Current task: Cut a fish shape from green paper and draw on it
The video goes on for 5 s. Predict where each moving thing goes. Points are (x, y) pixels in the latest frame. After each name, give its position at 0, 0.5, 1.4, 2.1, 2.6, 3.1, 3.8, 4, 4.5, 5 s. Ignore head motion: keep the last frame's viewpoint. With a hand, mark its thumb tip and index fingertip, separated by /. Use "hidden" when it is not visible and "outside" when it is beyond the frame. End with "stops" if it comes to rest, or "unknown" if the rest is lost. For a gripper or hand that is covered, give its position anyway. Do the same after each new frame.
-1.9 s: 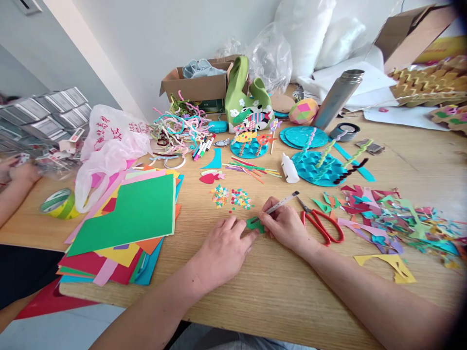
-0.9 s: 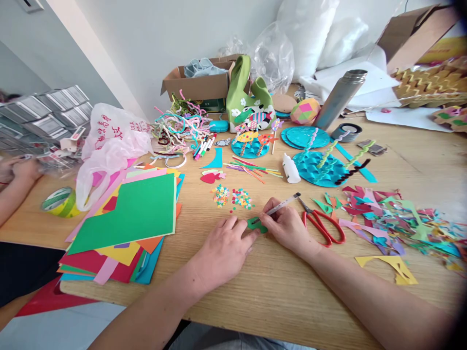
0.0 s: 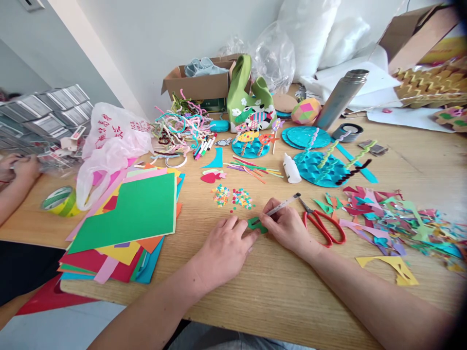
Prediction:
clear pen with black end: (279, 206) (280, 206) (280, 206) (279, 207) (279, 208) (279, 207) (284, 209) (293, 207) (288, 204) (282, 199)
right hand: (261, 217)/(266, 220) (261, 217)/(266, 221) (262, 217)/(265, 221) (261, 217)/(265, 221) (261, 218)/(265, 222) (260, 218)/(266, 222) (261, 214)/(268, 220) (269, 206)/(275, 211) (272, 204)/(277, 205) (266, 206)/(270, 210)

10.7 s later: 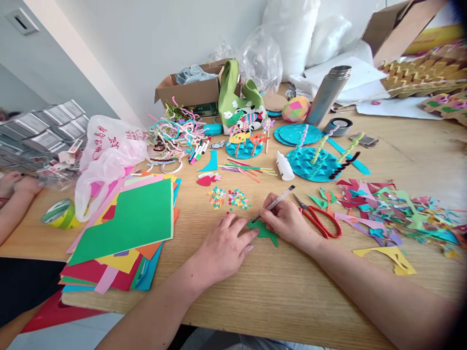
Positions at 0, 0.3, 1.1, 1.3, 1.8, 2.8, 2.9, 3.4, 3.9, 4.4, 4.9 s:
clear pen with black end: (276, 201) (279, 205) (278, 203) (278, 203) (277, 204) (275, 207) (275, 206) (274, 207) (286, 205) (301, 214) (275, 261)
right hand: (261, 212)/(266, 215) (264, 214)/(270, 217) (262, 212)/(267, 216) (262, 214)/(266, 217) (261, 215)/(266, 218) (260, 217)/(265, 219) (260, 217)/(265, 219) (259, 218)/(264, 220) (268, 206)/(274, 210) (276, 198)/(270, 193) (263, 254)/(255, 248)

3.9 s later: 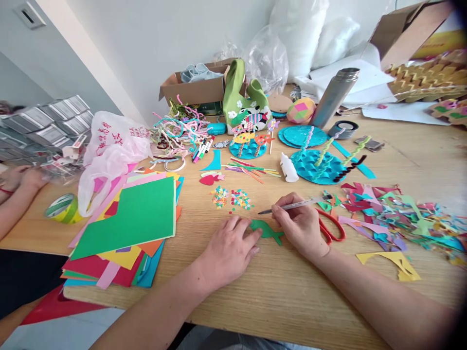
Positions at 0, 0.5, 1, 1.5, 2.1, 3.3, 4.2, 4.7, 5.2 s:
clear pen with black end: (290, 206) (306, 216) (278, 262) (302, 257) (313, 250) (283, 215) (277, 220) stops
green paper fish: (265, 229) (267, 232) (258, 233) (262, 238) (262, 238) (259, 233) (255, 235) stops
left hand: (258, 249)/(263, 232) (250, 237)/(258, 225) (225, 215)/(237, 207) (225, 218)/(240, 215) (230, 221)/(244, 221) (274, 269)/(265, 239) (271, 267)/(263, 242) stops
right hand: (271, 207)/(277, 211) (281, 199)/(274, 194) (266, 255)/(257, 248) (290, 242)/(279, 236) (301, 234)/(294, 229) (261, 222)/(267, 223) (256, 226)/(263, 229) stops

